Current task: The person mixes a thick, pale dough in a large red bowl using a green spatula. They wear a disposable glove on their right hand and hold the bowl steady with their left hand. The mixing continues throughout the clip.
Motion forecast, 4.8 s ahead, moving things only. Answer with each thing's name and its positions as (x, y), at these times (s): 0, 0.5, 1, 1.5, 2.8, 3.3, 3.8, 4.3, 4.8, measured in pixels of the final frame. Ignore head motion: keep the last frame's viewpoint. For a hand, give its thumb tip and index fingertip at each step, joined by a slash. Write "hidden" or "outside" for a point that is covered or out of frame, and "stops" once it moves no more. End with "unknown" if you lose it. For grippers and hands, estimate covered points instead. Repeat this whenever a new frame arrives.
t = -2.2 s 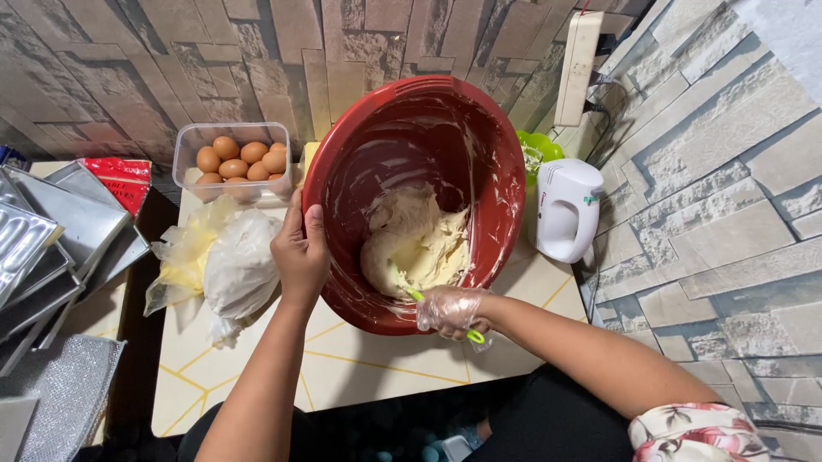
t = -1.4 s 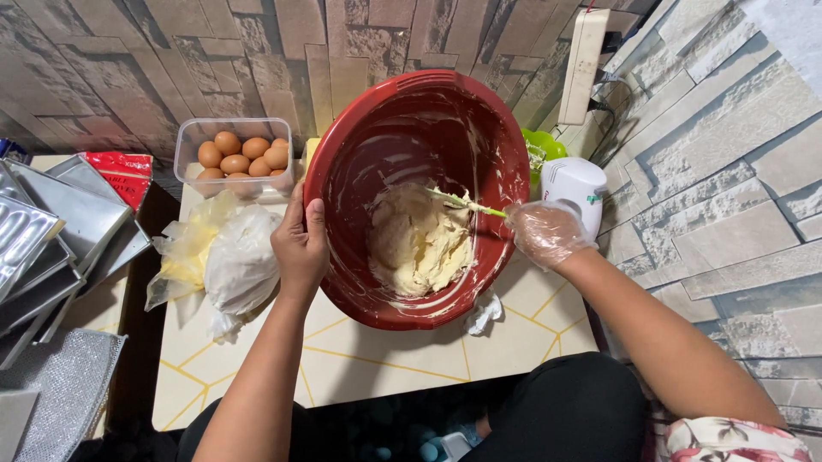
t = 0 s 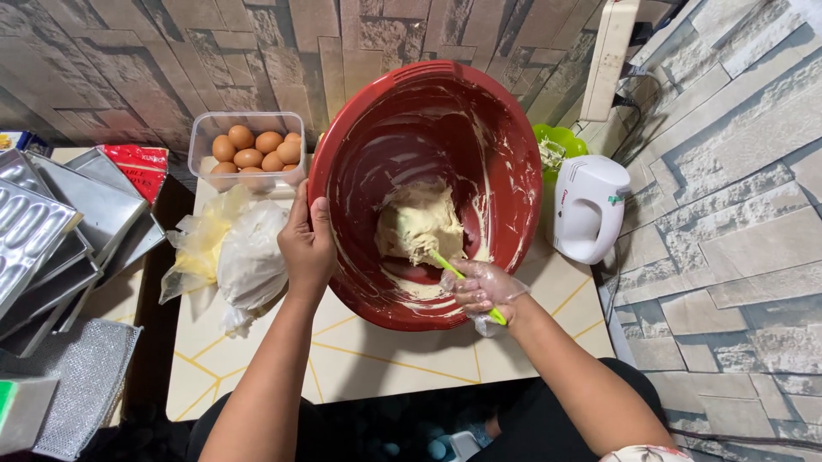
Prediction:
green spatula: (446, 264) (480, 240) (469, 264) (443, 284) (435, 302) (454, 255) (469, 245) (483, 237) (470, 267)
right hand: (449, 261)/(451, 277) (502, 270)/(504, 245) (499, 293)/(501, 284) (459, 305)/(452, 305) (450, 327)/(450, 325) (465, 265)/(468, 274) (482, 265)/(476, 274) (520, 254)/(514, 235) (495, 298)/(497, 297)

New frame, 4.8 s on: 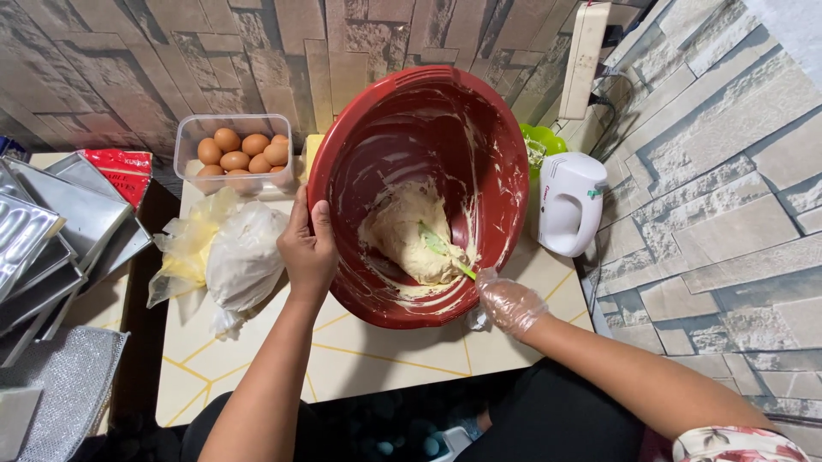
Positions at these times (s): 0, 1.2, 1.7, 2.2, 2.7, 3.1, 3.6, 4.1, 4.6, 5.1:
green spatula: (460, 266) (442, 293) (443, 252) (467, 238) (491, 231) (471, 272) (413, 300) (397, 258) (463, 238) (476, 270)
left hand: (319, 206)/(305, 184) (322, 201)/(310, 178) (305, 197)/(293, 175) (310, 198)/(296, 175) (315, 200)/(304, 177) (319, 202)/(308, 180) (312, 201)/(302, 181) stops
right hand: (485, 295)/(487, 294) (460, 318)/(454, 316) (453, 254)/(451, 272) (479, 264)/(480, 261) (527, 246)/(533, 255) (496, 294)/(501, 277) (428, 326)/(428, 325) (412, 270)/(407, 272) (478, 261)/(480, 240) (505, 311)/(504, 299)

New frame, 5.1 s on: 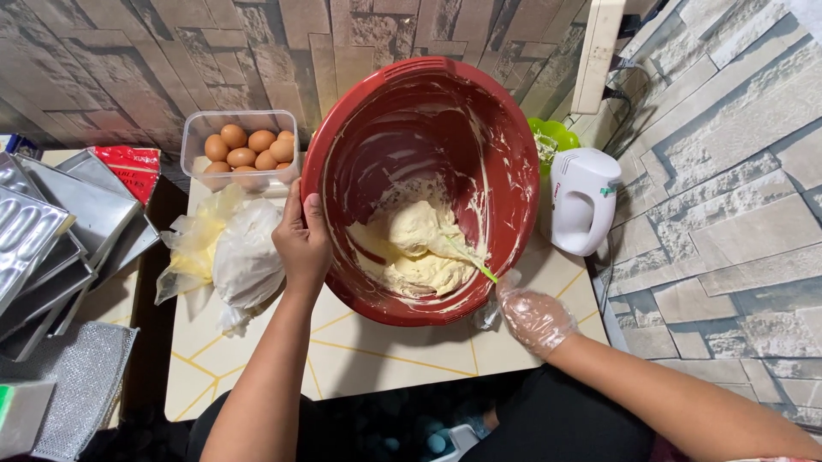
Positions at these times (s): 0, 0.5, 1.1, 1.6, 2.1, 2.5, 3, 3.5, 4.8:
large red mixing bowl: (420, 191) (420, 190) (425, 193) (420, 192) (412, 186) (409, 184) stops
green spatula: (482, 267) (422, 305) (446, 249) (490, 252) (464, 250) (474, 250) (486, 242) stops
left hand: (312, 198)/(300, 177) (315, 203)/(300, 181) (310, 200)/(301, 179) (303, 190)/(296, 172) (291, 176)/(288, 162) (285, 168)/(295, 154) (291, 170)/(284, 160) (189, 199)/(176, 186) (11, 259)/outside
right hand: (510, 309)/(510, 297) (454, 348)/(459, 348) (456, 252)/(450, 261) (522, 276)/(511, 259) (478, 268)/(482, 260) (510, 252)/(505, 249) (506, 247)/(509, 234) (568, 227)/(561, 213) (247, 245)/(254, 250)

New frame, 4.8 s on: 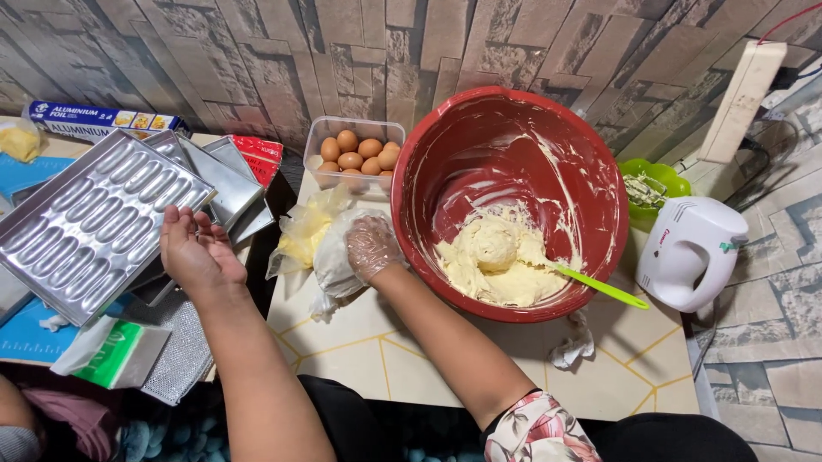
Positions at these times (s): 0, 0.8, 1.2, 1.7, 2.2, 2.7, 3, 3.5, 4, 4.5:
left hand: (183, 218)/(173, 210) (187, 216)/(173, 209) (187, 216)/(176, 209) (189, 215)/(177, 207) (189, 216)/(179, 207) (189, 212)/(181, 203) (219, 208)/(210, 196) (309, 199)/(303, 188) (289, 198)/(283, 184) (284, 198)/(279, 185)
right hand: (351, 238)/(353, 244) (346, 234)/(345, 243) (344, 229)/(343, 237) (349, 226)/(350, 231) (344, 213)/(349, 223) (385, 197)/(383, 191) (500, 233)/(506, 246) (544, 260)/(532, 246) (515, 189)/(508, 200) (525, 218)/(526, 225)

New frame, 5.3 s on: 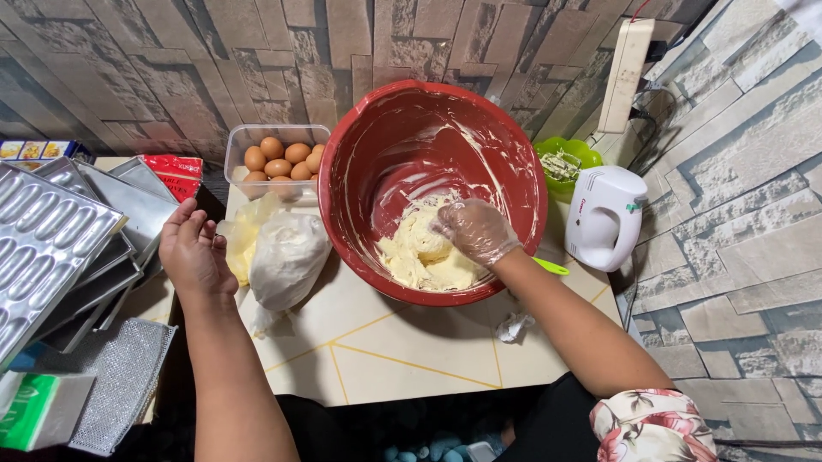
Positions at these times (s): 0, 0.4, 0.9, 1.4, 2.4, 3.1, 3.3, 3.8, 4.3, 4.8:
green spatula: (539, 263) (539, 263) (539, 263) (539, 263) (539, 263) (539, 263) (539, 263) (539, 263) (539, 263) (510, 248)
left hand: (199, 216)/(192, 202) (195, 216)/(188, 203) (169, 222)/(162, 208) (148, 226)/(141, 213) (144, 226)/(137, 213) (170, 222)/(162, 209) (168, 222)/(159, 210) (223, 220)/(217, 206) (313, 258)/(305, 239) (323, 234)/(316, 224)
right hand: (437, 226)/(454, 233) (420, 219)/(420, 231) (347, 210)/(355, 218) (285, 233)/(291, 235) (351, 197)/(347, 197) (492, 198)/(488, 186) (482, 166)/(482, 159) (484, 232)/(470, 225) (506, 236)/(496, 229) (506, 245)/(507, 229)

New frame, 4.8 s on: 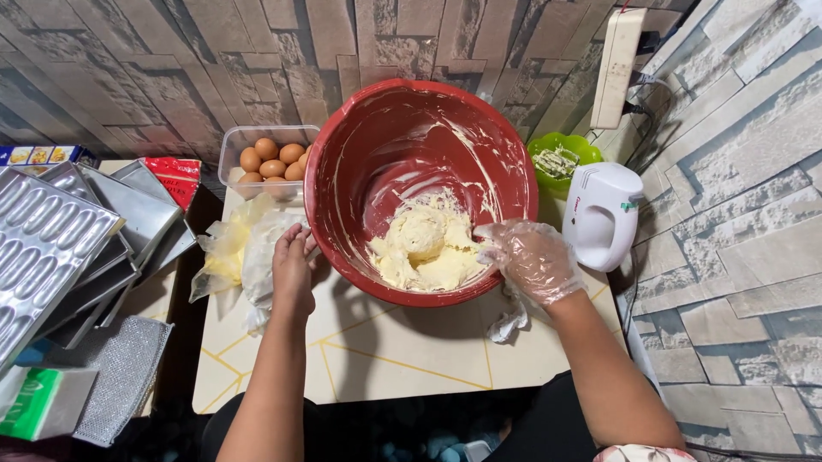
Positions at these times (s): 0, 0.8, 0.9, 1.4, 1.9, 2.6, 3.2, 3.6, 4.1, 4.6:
large red mixing bowl: (421, 193) (447, 206) (454, 214) (432, 202) (408, 182) (411, 181) (417, 183) (420, 185) (422, 186) (416, 183)
green spatula: (480, 253) (493, 248) (502, 251) (475, 240) (440, 248) (489, 210) (486, 245) (446, 293) (425, 260) (460, 238)
left hand: (304, 237)/(300, 226) (332, 203)/(327, 191) (346, 210)/(336, 194) (318, 205)/(317, 198) (299, 201)/(295, 187) (304, 200)/(298, 185) (313, 202)/(306, 188) (318, 204)/(310, 190) (315, 201)/(305, 182) (308, 201)/(299, 181)
right hand: (487, 248)/(489, 231) (526, 257)/(530, 259) (542, 256)/(542, 258) (505, 254)/(502, 243) (465, 262)/(464, 259) (513, 222)/(522, 232) (506, 268)/(511, 276) (465, 327)/(465, 320) (440, 273)/(429, 274) (480, 266)/(482, 258)

